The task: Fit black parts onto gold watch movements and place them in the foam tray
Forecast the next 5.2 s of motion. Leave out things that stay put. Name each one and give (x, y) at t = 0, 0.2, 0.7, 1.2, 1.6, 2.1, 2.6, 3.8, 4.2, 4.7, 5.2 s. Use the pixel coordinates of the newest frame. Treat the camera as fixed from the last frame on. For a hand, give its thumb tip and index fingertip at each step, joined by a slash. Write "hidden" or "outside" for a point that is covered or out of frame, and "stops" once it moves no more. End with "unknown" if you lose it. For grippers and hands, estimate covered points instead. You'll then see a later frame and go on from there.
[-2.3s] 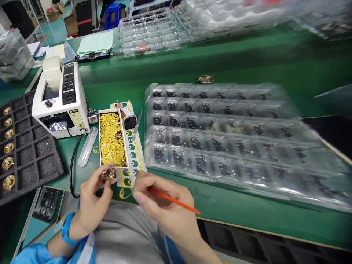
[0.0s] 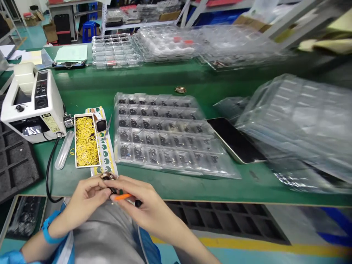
orange plastic stick: (123, 197) (114, 202) (120, 207) (122, 174) (117, 167) (111, 168) (104, 173) (107, 195) (108, 193) stops
gold watch case: (108, 179) (98, 176) (97, 183) (94, 177) (92, 176) (91, 174) (88, 174) (84, 181) (89, 184) (90, 184) (91, 180)
small black part: (113, 191) (101, 186) (98, 189) (95, 179) (93, 177) (91, 175) (89, 175) hidden hidden hidden (90, 180)
left hand: (114, 188)/(112, 197) (101, 182)/(99, 194) (97, 182)/(98, 190) (94, 185)/(95, 162) (91, 184)/(92, 161) (91, 184)/(91, 162) (92, 174)/(90, 165) (89, 178)/(84, 174) (93, 182)/(92, 174) (94, 183)/(95, 176) (94, 175)/(87, 177)
right hand: (114, 192)/(101, 184) (107, 191)/(99, 181) (111, 196)/(96, 195) (99, 175)/(99, 182) (95, 172)/(97, 181) (95, 168)/(96, 179) (95, 169)/(93, 177) (92, 180)/(88, 178) (94, 182)/(91, 180) (95, 182)/(92, 180) (96, 180)/(92, 177)

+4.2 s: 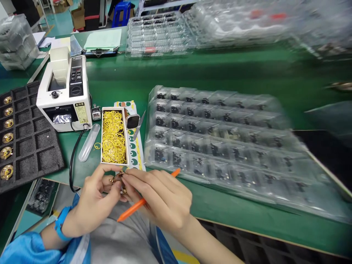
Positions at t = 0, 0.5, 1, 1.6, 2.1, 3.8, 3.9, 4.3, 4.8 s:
orange plastic stick: (147, 198) (146, 194) (145, 196) (147, 210) (146, 195) hidden (176, 201) (168, 187) (161, 188)
gold watch case: (120, 183) (117, 182) (119, 177) (111, 185) (113, 181) hidden (168, 209) (173, 199) (157, 197)
piece of clear film: hidden hidden hidden hidden (61, 118) hidden hidden (146, 206) (138, 201)
left hand: (125, 181)/(123, 172) (122, 182)/(124, 174) (126, 173)/(114, 174) (125, 190)/(114, 188) (128, 181)/(118, 185) (79, 107)/(78, 113) (83, 105)/(82, 119) (141, 190)/(133, 203) (131, 188)/(125, 201)
right hand: (129, 182)/(123, 178) (127, 181)/(122, 178) (128, 180)/(125, 176) (125, 185)/(124, 196) (125, 178)/(138, 198) unknown

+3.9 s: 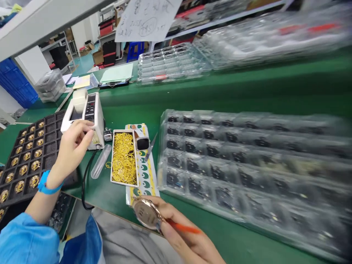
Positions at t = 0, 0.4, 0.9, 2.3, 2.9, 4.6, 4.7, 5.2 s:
orange plastic stick: (181, 227) (172, 209) (165, 211) hidden (121, 112) (161, 212) (166, 219) (189, 228)
gold watch case: (147, 213) (147, 203) (140, 204) hidden hidden (146, 116) stops
gold watch case: (41, 125) (41, 125) (41, 125) (41, 125) (41, 125) (107, 170) (118, 176) (134, 187)
left hand: (94, 132)/(93, 141) (144, 208)/(135, 219) (136, 206)/(129, 217) (123, 203)/(125, 180) (54, 158)/(60, 158) (102, 170)/(104, 158) (114, 177)/(115, 162) (128, 189)/(134, 172)
right hand: (158, 217)/(147, 224) (157, 205)/(150, 218) (153, 207)/(147, 220) unknown

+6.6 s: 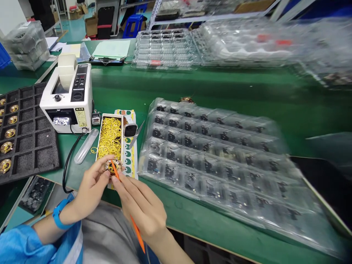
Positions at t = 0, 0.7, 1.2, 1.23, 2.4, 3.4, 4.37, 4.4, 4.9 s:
orange plastic stick: (128, 208) (172, 216) (127, 190) (127, 189) (162, 101) (143, 206) (146, 185) (146, 185) (136, 177)
gold watch case: (114, 167) (107, 175) (111, 173) (111, 173) (92, 169) (108, 177) (116, 180) stops
small black part: hidden hidden hidden hidden hidden (110, 186) (116, 182) stops
left hand: (113, 170)/(116, 157) (115, 175)/(110, 169) (111, 183)/(118, 164) (110, 183)/(118, 164) (94, 171)/(92, 159) (115, 181)/(109, 191) (112, 189)/(118, 167) (112, 189)/(118, 167) (119, 185)/(121, 169)
right hand: (122, 190)/(110, 180) (160, 205)/(135, 195) (119, 174)/(116, 173) (119, 174)/(116, 173) (161, 106)/(166, 106) (126, 182)/(113, 177) (122, 181)/(120, 190) (122, 181)/(120, 190) (123, 175)/(122, 184)

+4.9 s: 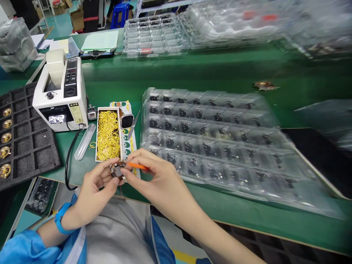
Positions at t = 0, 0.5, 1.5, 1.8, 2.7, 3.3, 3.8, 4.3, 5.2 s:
orange plastic stick: (137, 166) (132, 161) (142, 190) (140, 187) (135, 187) (159, 191) (142, 207) (141, 194) (151, 191)
gold watch case: (118, 170) (115, 169) (113, 179) (115, 177) (112, 176) (108, 181) (108, 184) (110, 183) (124, 184)
small black part: (118, 172) (115, 169) hidden hidden hidden (113, 185) hidden hidden hidden
left hand: (122, 177)/(121, 160) (121, 167)/(116, 161) (124, 177)/(115, 175) (122, 177)/(120, 166) (114, 176)/(121, 166) (119, 178)/(111, 176) (116, 188)/(110, 187) (117, 183)/(114, 187) (57, 116)/(62, 127)
right hand: (124, 167)/(124, 175) (120, 164)/(121, 165) (122, 173)/(117, 173) (121, 172)/(116, 173) (119, 173)/(115, 173) (132, 179)/(124, 174) (121, 186)/(117, 190) (121, 178)/(135, 199) unknown

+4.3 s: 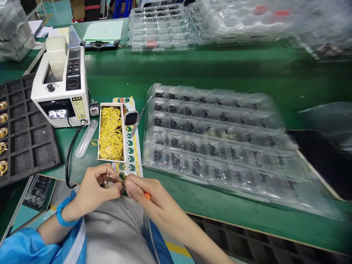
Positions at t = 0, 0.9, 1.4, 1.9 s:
orange plastic stick: (147, 196) (157, 193) (163, 191) (163, 189)
gold watch case: (114, 183) (128, 185) (137, 186) (141, 189)
piece of clear film: (58, 114) (53, 117) (88, 149) (144, 197)
left hand: (121, 183)/(118, 187) (57, 111)/(61, 122) (83, 103)/(83, 114) (136, 188)/(130, 201)

